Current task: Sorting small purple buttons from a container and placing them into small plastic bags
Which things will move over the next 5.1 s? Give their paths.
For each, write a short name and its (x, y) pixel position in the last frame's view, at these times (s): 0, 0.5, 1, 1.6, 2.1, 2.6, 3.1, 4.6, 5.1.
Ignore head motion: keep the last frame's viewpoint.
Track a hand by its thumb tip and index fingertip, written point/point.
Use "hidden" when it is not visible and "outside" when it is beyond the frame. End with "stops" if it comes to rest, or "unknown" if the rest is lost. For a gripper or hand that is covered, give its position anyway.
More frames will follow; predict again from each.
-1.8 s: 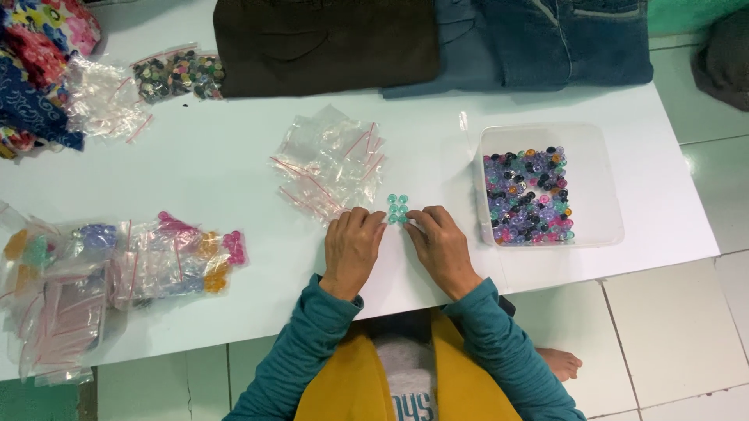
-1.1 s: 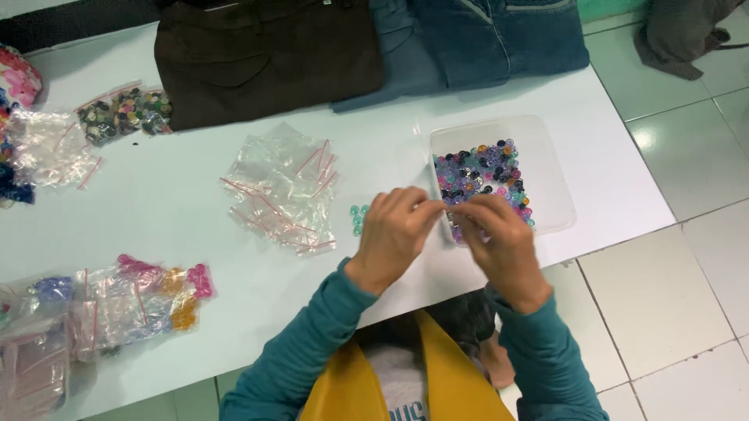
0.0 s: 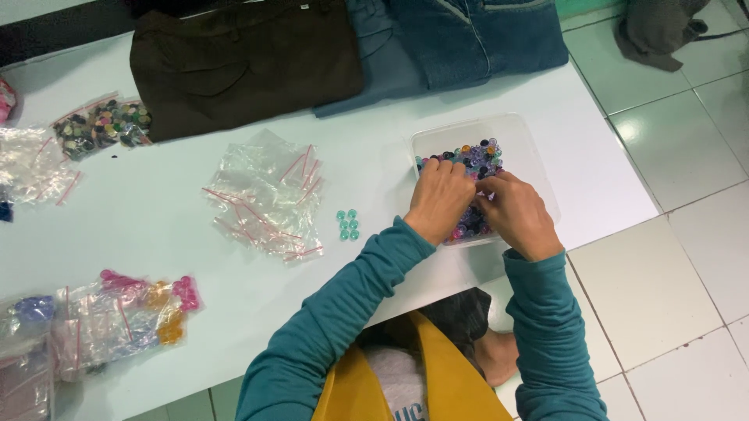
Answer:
teal button: hidden (414, 239) (355, 253) stops
teal button: hidden hidden hidden hidden hidden hidden hidden (406, 251) (352, 268)
left hand: (460, 184)/(458, 185) (345, 244)/(341, 238) (341, 260)/(340, 253) (341, 262)/(339, 252) (349, 258)/(345, 249) (398, 235)/(397, 226) (459, 167)/(461, 171) (339, 259)/(335, 252) (346, 279)/(342, 270)
right hand: (480, 198)/(476, 190) (412, 247)/(410, 234) (356, 254)/(356, 249) (360, 250)/(358, 245) (366, 259)/(360, 248) (454, 240)/(447, 232) (512, 198)/(493, 195) (414, 254)/(398, 246) (360, 271)/(349, 266)

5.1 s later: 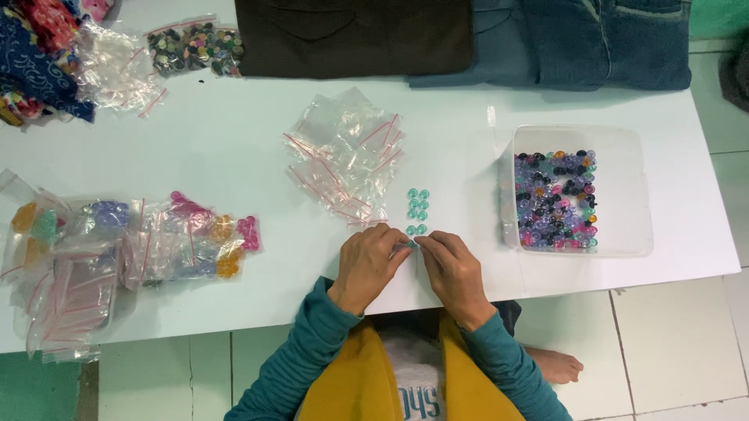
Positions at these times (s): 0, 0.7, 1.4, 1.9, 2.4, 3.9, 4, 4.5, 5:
small clear zip bag: hidden hidden hidden (362, 138) (381, 160) (405, 189) (403, 183) (388, 177) (393, 182)
teal button: (412, 193) (412, 193) (412, 193) (412, 193) hidden hidden hidden hidden (418, 175)
left hand: (408, 251)/(405, 242) (410, 251)/(405, 240) (389, 197)/(387, 187) (348, 152)/(351, 136) (380, 159)/(376, 152) (422, 197)/(411, 162) (420, 195)/(407, 162) (408, 191)/(395, 155) (409, 198)/(397, 162)
right hand: (428, 247)/(419, 239) (430, 248)/(423, 237) (422, 195)/(414, 183) (389, 141)/(378, 128) (395, 158)/(387, 151) (405, 195)/(405, 176) (422, 185)/(413, 171) (419, 191)/(418, 182) (422, 176)/(421, 169)

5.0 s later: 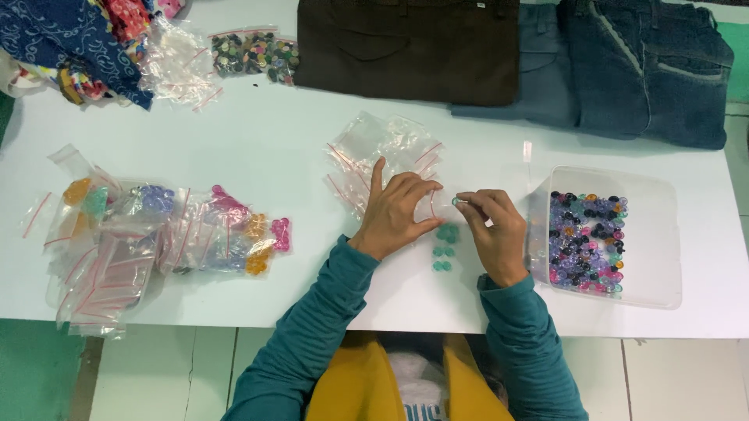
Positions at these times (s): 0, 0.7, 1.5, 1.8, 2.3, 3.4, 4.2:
small clear zip bag: (431, 205) (420, 191) (436, 210) (427, 200) (413, 187) (408, 185) (437, 215)
teal button: (444, 228) (444, 228) (449, 210) hidden hidden hidden hidden
left hand: (444, 221)/(438, 186) (437, 209)/(430, 172) (448, 227)/(445, 192) (441, 218)/(436, 181) (436, 202)/(424, 165) (435, 200)/(419, 164) (453, 231)/(451, 195)
right hand: (460, 203)/(461, 195) (449, 224)/(447, 213) (453, 214)/(452, 202) (457, 214)/(454, 205) (440, 239)/(437, 228) (440, 256)/(433, 243) (457, 222)/(456, 208)

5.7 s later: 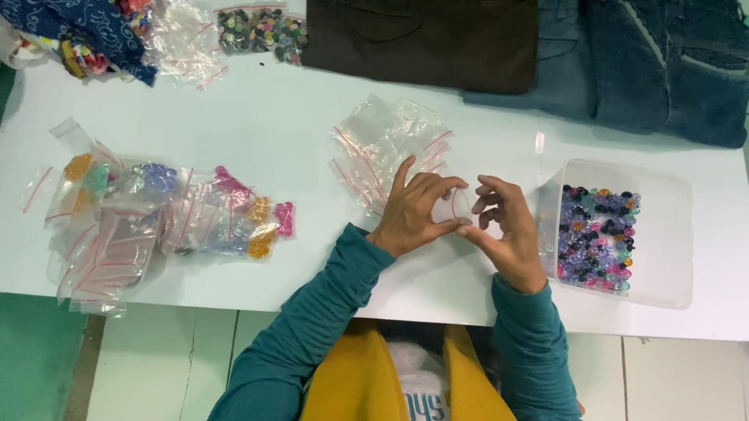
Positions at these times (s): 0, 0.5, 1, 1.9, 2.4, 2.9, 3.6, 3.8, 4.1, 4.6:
small clear zip bag: (453, 208) (471, 210) (471, 202) (466, 212) (467, 214) (462, 214) (434, 211) (379, 212) (269, 189) (262, 188)
left hand: (468, 224)/(464, 183) (468, 227)/(469, 204) (458, 206)/(458, 198) (467, 212)/(466, 203) (466, 208)/(465, 203) (459, 202)/(460, 197) (423, 204)/(421, 196) (356, 208)/(352, 203) (233, 197)/(229, 190) (240, 200)/(226, 184)
right hand: (458, 227)/(484, 176) (488, 207)/(510, 172) (478, 208)/(512, 162) (474, 205)/(476, 193) (473, 206)/(473, 200) (448, 225)/(461, 223) (440, 220)/(437, 212) (384, 223)/(382, 213) (280, 186)/(277, 181) (275, 194)/(260, 163)

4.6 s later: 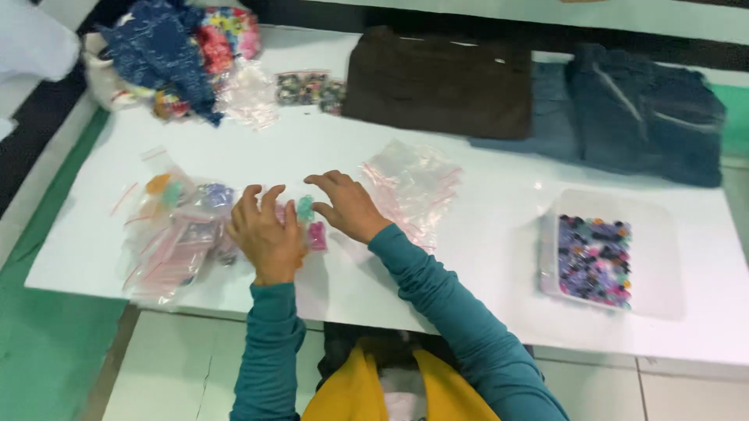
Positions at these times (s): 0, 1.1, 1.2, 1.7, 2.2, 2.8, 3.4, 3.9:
purple button: hidden hidden hidden hidden (480, 213) (473, 218) (467, 223) (467, 223)
purple button: hidden hidden hidden hidden (493, 221) (485, 224) (478, 226) (478, 226)
left hand: (290, 206)/(281, 191) (579, 231)/(577, 235) (575, 230)/(574, 236) (588, 225)/(591, 224) (479, 215)/(479, 210) (515, 209)/(520, 201) (565, 233)/(563, 243) (563, 232)/(563, 240)
right hand: (315, 205)/(307, 179) (599, 247)/(598, 249) (600, 249)/(600, 251) (615, 240)/(604, 235) (503, 230)/(497, 222) (538, 232)/(532, 224) (577, 264)/(571, 262) (586, 264)/(576, 258)

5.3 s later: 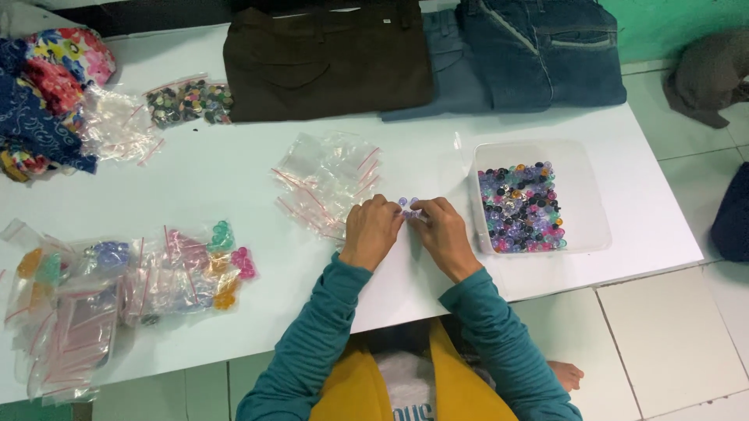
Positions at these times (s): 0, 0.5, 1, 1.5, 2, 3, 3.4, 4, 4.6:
left hand: (401, 220)/(398, 213) (490, 196)/(494, 195) (501, 193)/(502, 204) (497, 191)/(499, 199) (499, 188)/(500, 194) (397, 229)/(396, 226) (469, 208)/(470, 203) (505, 205)/(504, 210) (423, 229)/(419, 220)
right hand: (413, 219)/(414, 207) (512, 202)/(510, 195) (521, 215)/(515, 213) (525, 209)/(515, 207) (526, 210)/(513, 203) (418, 230)/(412, 216) (499, 216)/(495, 208) (512, 235)/(514, 232) (464, 237)/(463, 226)

